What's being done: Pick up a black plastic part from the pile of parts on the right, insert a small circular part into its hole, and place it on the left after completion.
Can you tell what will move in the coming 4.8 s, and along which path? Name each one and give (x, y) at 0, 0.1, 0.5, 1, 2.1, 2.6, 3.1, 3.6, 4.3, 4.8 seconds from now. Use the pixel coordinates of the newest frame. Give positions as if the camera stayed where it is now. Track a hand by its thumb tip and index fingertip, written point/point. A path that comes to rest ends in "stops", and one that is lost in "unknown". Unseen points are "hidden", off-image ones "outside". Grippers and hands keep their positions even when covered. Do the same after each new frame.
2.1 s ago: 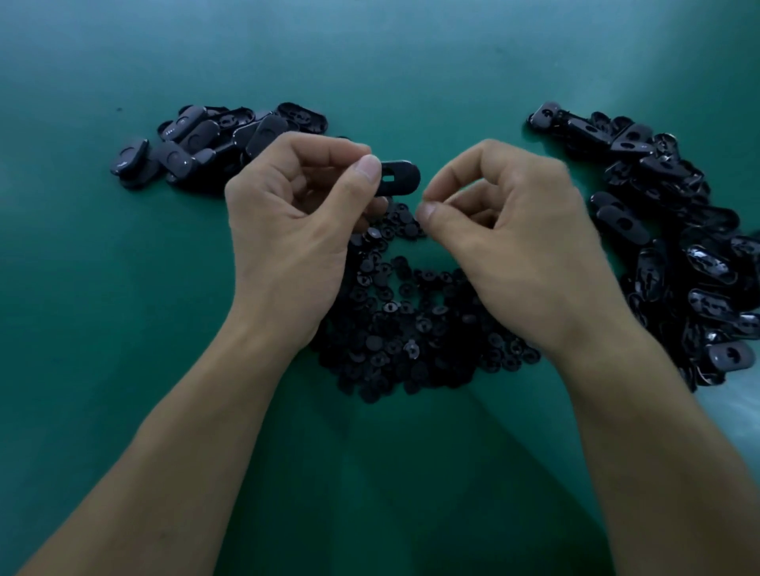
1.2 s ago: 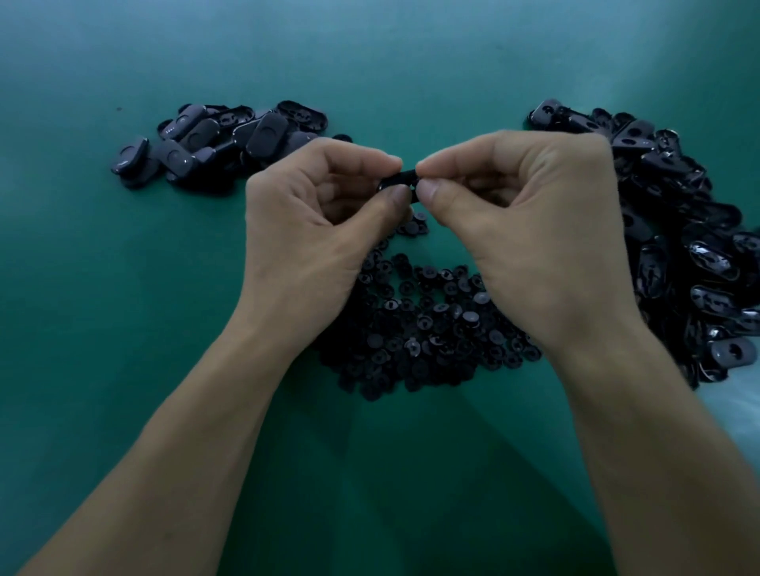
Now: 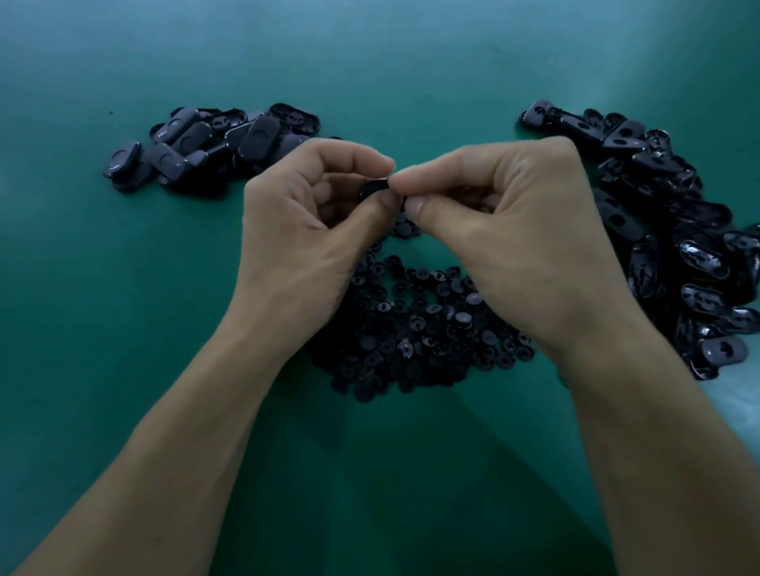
black oval plastic part: (382, 190) (394, 194) (403, 197) (403, 197) (267, 129) (264, 128) stops
black oval plastic part: hidden hidden hidden hidden hidden hidden (460, 203) (408, 184) (404, 181) (385, 177)
left hand: (400, 193)/(393, 170) (405, 201)/(394, 172) (409, 208)/(389, 167) (410, 204)/(395, 172) (327, 155)/(251, 115) (332, 168)/(272, 115) (407, 202)/(398, 162) (435, 220)/(423, 211) (404, 185)/(406, 170) (399, 179)/(387, 162)
right hand: (407, 191)/(386, 170) (414, 188)/(397, 164) (413, 210)/(407, 183) (416, 203)/(407, 185) (500, 212)/(494, 191) (519, 218)/(500, 185) (454, 178)/(446, 137) (413, 164)/(426, 125) (412, 164)/(432, 173) (412, 226)/(422, 197)

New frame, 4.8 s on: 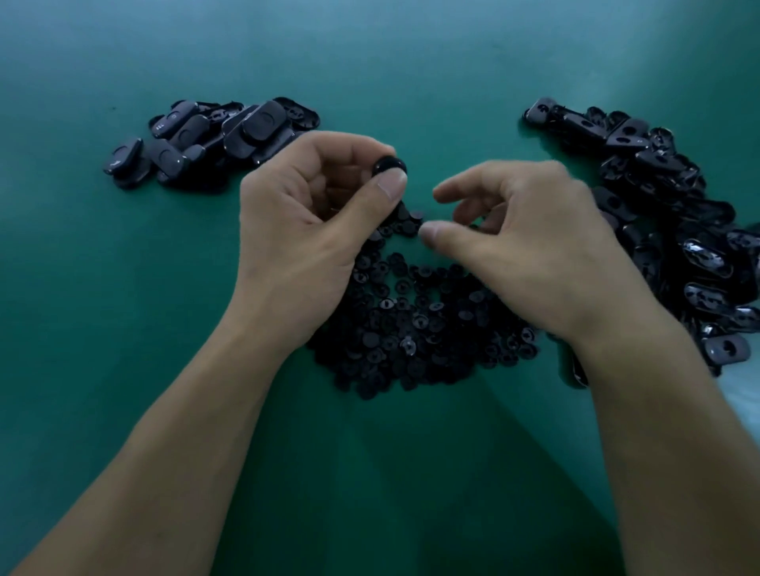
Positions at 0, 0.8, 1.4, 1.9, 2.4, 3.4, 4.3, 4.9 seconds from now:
black oval plastic part: (389, 173) (393, 179) (387, 171) (390, 171) (386, 170) (398, 181) (398, 187) (390, 179)
small black round insert: hidden (421, 250) (437, 191) (424, 168) (435, 165) (411, 186) (409, 193) hidden
left hand: (403, 176)/(391, 159) (395, 170)/(374, 154) (385, 167)/(370, 158) (391, 178)/(367, 157) (389, 180)/(371, 158) (408, 203)/(395, 168) (409, 206)/(399, 175) (391, 187)/(383, 160)
right hand: (416, 224)/(426, 194) (405, 253)/(424, 253) (432, 192)/(425, 187) (421, 166)/(425, 162) (437, 166)/(422, 157) (413, 185)/(411, 181) (415, 189)/(406, 186) (403, 188)/(387, 169)

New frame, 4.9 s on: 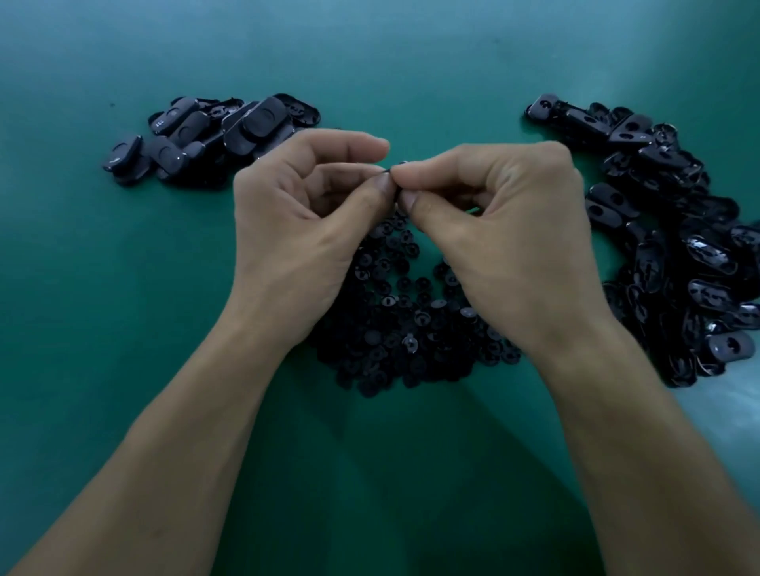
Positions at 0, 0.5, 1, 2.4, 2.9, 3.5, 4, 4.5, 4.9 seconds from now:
black oval plastic part: (392, 175) (406, 189) (417, 188) (407, 199) (363, 156) (391, 186) stops
left hand: (393, 183)/(385, 156) (411, 200)/(399, 164) (423, 200)/(418, 169) (411, 208)/(392, 159) (363, 167)/(359, 134) (367, 173)/(357, 133) (368, 171)/(370, 148) (364, 170)/(370, 150) (376, 169)/(375, 152)
right hand: (405, 183)/(389, 164) (417, 197)/(429, 156) (425, 196)/(412, 161) (424, 185)/(415, 174) (501, 193)/(513, 151) (547, 217)/(523, 168) (530, 203)/(522, 163) (505, 208)/(501, 161) (533, 172)/(506, 149)

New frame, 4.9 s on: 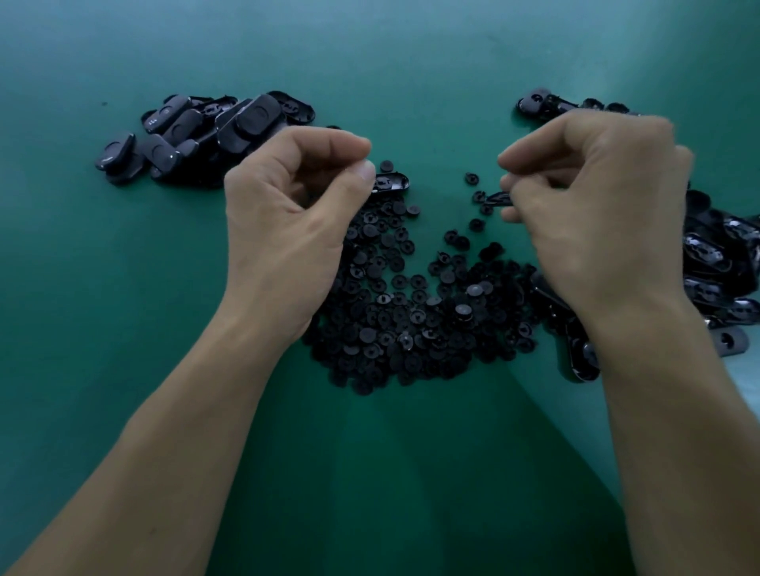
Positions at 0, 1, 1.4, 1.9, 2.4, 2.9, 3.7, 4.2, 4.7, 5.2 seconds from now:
black oval plastic part: (501, 198) (389, 163) (391, 172) (393, 176) (395, 175) (384, 181) (392, 183) stops
left hand: (369, 167)/(367, 150) (372, 154)/(373, 145) (375, 159)/(372, 147) (376, 164)/(374, 155) (378, 162)/(377, 156) (389, 176)/(378, 157) (379, 160)/(379, 155) (399, 191)/(385, 156) (404, 190)/(379, 157) (398, 195)/(377, 151)
right hand: (525, 169)/(498, 147) (427, 261)/(438, 238) (434, 244)/(431, 222) (443, 215)/(443, 207) (420, 207)/(418, 171) (406, 203)/(427, 178) (421, 184)/(435, 158) (409, 176)/(417, 148) (409, 181)/(408, 166) (411, 181)/(400, 170)

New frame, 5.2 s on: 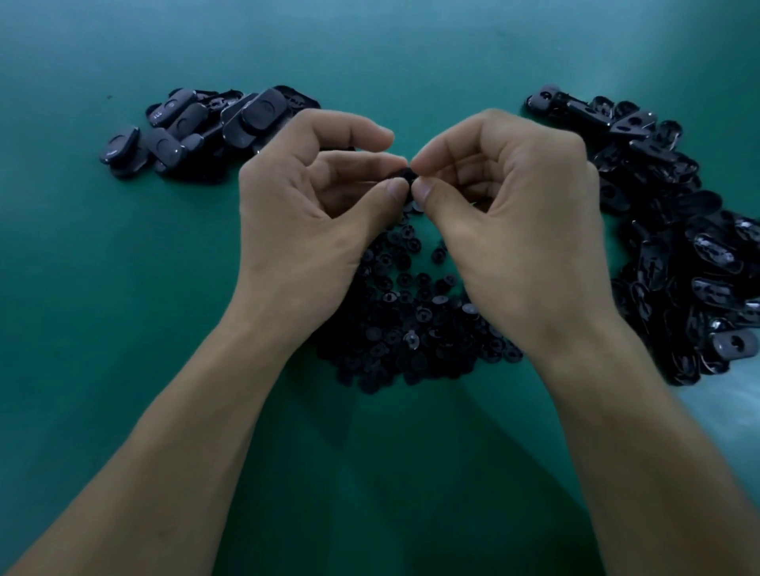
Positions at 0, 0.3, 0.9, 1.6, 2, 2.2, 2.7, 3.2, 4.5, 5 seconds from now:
black oval plastic part: (404, 178) (398, 172) (401, 169) (397, 162) (396, 174) (404, 173) (402, 181) (403, 187) (406, 185) (388, 181)
left hand: (406, 192)/(386, 147) (406, 194)/(382, 147) (415, 196)/(383, 158) (416, 189)/(391, 154) (410, 191)/(396, 163) (416, 194)/(401, 165) (416, 197)/(405, 171) (417, 204)/(408, 174) (415, 205)/(412, 169) (398, 197)/(406, 161)
right hand: (419, 178)/(409, 167) (414, 187)/(405, 171) (423, 163)/(406, 157) (410, 165)/(405, 164) (432, 163)/(403, 154) (419, 176)/(414, 167) (422, 173)/(401, 168) (424, 177)/(404, 170) (424, 180)/(416, 177) (408, 173)/(396, 160)

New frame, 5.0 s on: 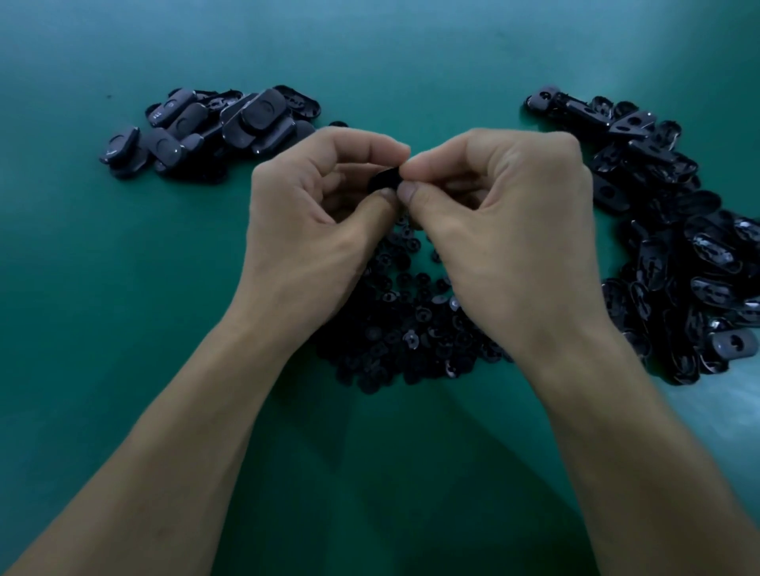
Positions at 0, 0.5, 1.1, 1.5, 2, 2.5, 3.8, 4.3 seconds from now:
black oval plastic part: (388, 181) (382, 173) (396, 168) (401, 164) (406, 170) (417, 170) (393, 166) (402, 173)
small black round insert: hidden hidden (407, 182) (437, 151) (453, 140) (447, 146) (428, 150) (419, 167)
left hand: (398, 197)/(406, 161) (400, 178)/(387, 156) (394, 187)/(384, 150) (402, 187)/(393, 147) (406, 186)/(402, 150) (418, 193)/(409, 154) (394, 164)/(376, 133) (391, 169)/(395, 154)
right hand: (408, 173)/(396, 159) (406, 172)/(387, 146) (400, 191)/(406, 178) (438, 149)/(448, 149) (460, 128)/(450, 118) (450, 148)/(435, 130) (424, 148)/(430, 136) (421, 165)/(418, 160)

